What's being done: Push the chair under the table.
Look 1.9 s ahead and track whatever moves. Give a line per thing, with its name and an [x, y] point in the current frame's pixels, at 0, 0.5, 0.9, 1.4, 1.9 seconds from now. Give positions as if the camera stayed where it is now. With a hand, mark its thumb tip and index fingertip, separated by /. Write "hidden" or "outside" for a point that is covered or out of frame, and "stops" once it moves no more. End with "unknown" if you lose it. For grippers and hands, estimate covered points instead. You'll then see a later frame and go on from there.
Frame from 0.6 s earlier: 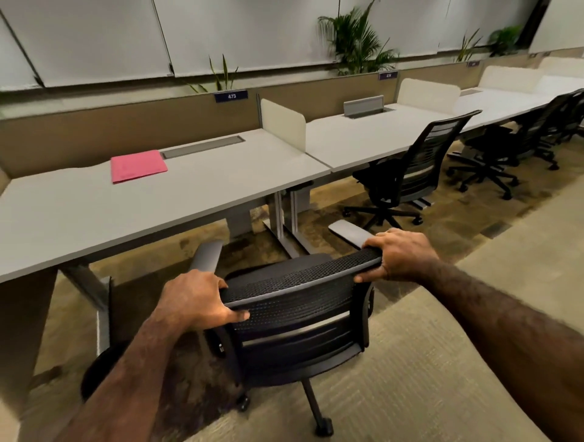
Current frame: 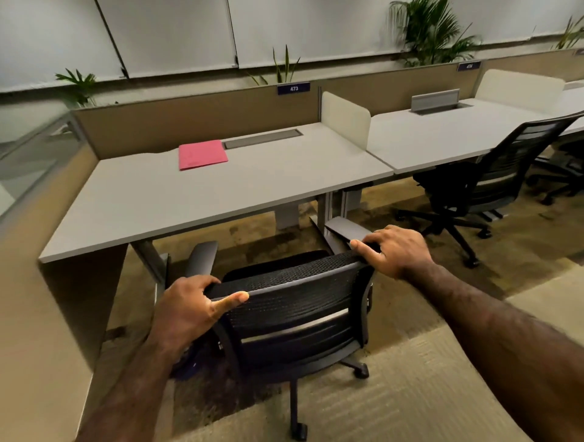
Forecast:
black mesh-back office chair: [294, 321] [256, 282] [252, 244] [254, 218] [248, 212]
left hand: [243, 289]/[221, 282] [209, 249]/[192, 245] [205, 217]/[184, 219] [206, 193]/[186, 200] [206, 184]/[175, 182]
right hand: [351, 239]/[357, 239] [308, 210]/[315, 215] [292, 185]/[300, 193] [283, 167]/[291, 177] [276, 167]/[284, 163]

